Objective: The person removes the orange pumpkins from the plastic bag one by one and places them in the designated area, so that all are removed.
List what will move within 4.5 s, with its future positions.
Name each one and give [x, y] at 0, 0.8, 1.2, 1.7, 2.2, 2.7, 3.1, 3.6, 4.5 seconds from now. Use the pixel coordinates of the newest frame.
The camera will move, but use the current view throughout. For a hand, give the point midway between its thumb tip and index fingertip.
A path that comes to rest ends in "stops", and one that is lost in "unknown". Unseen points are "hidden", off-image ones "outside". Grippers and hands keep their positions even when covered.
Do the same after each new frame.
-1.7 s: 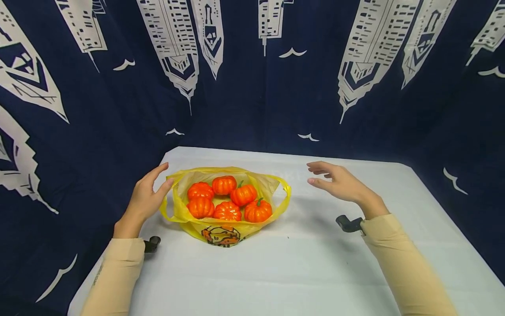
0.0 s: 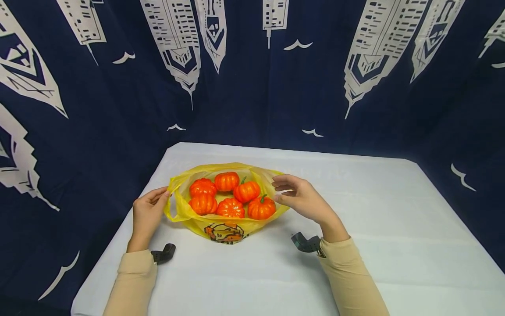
small orange pumpkin: [261, 208] [261, 208] [261, 208] [260, 207] [260, 208] [261, 204] [266, 195] [281, 184] [313, 178]
right hand: [279, 188] [275, 196] [272, 200] [270, 204] [270, 206] [271, 201] [277, 193] [293, 183] [326, 176]

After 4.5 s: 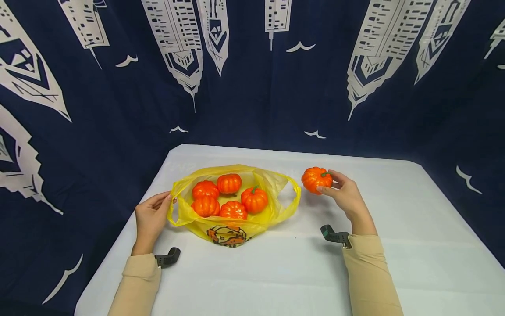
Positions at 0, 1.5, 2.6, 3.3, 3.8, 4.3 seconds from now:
right hand: [329, 179] [332, 187] [330, 188] [334, 172] [308, 173] [278, 185]

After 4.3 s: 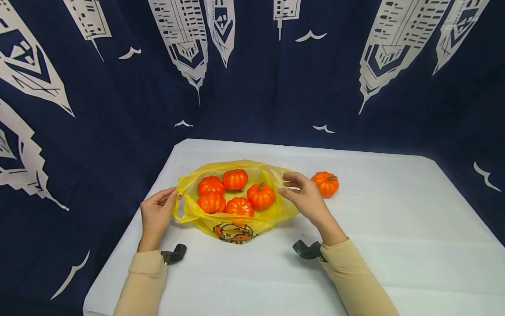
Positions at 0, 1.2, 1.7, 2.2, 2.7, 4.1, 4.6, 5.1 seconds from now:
small orange pumpkin: [260, 196] [261, 195] [262, 197] [262, 197] [262, 198] [265, 189] [274, 183] [288, 181]
right hand: [286, 183] [275, 194] [276, 195] [275, 197] [274, 199] [278, 190] [289, 185] [302, 181]

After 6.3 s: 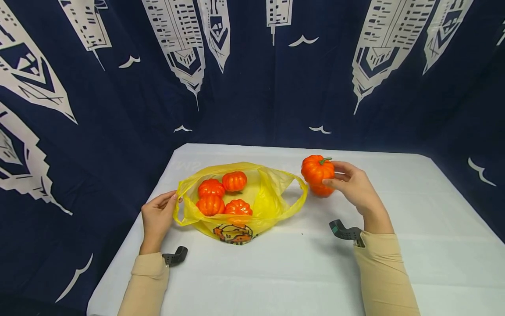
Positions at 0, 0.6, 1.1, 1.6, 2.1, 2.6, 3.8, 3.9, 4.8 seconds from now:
small orange pumpkin: [317, 170] [334, 170] [354, 170] [359, 175] [359, 180] [357, 184] stops
right hand: [332, 171] [348, 170] [368, 171] [374, 177] [374, 181] [372, 185] [371, 188] [371, 188] [376, 172]

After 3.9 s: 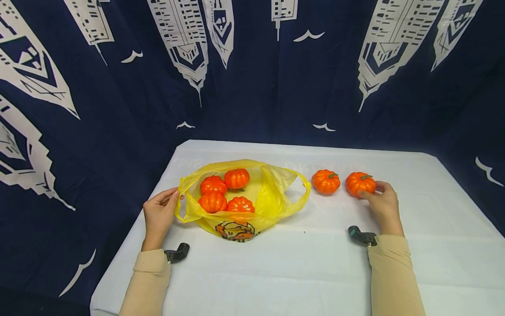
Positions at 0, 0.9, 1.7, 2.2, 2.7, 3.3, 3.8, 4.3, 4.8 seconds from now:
right hand: [375, 187] [380, 171] [363, 159] [337, 164] [300, 180] [276, 186] [259, 193] [252, 195] [250, 200]

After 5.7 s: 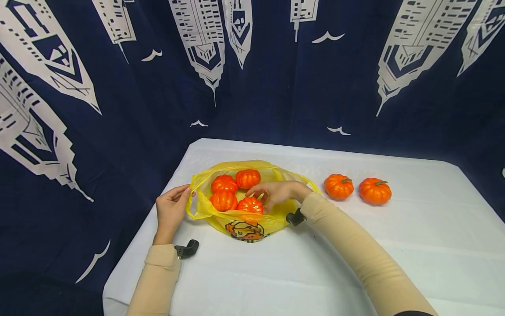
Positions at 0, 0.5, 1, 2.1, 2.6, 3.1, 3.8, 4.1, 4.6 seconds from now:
small orange pumpkin: [250, 207] [250, 207] [251, 207] [255, 204] [260, 204] stops
right hand: [260, 206] [261, 207] [263, 207] [264, 202] [270, 201] [275, 199] [272, 197] [275, 201] [276, 209]

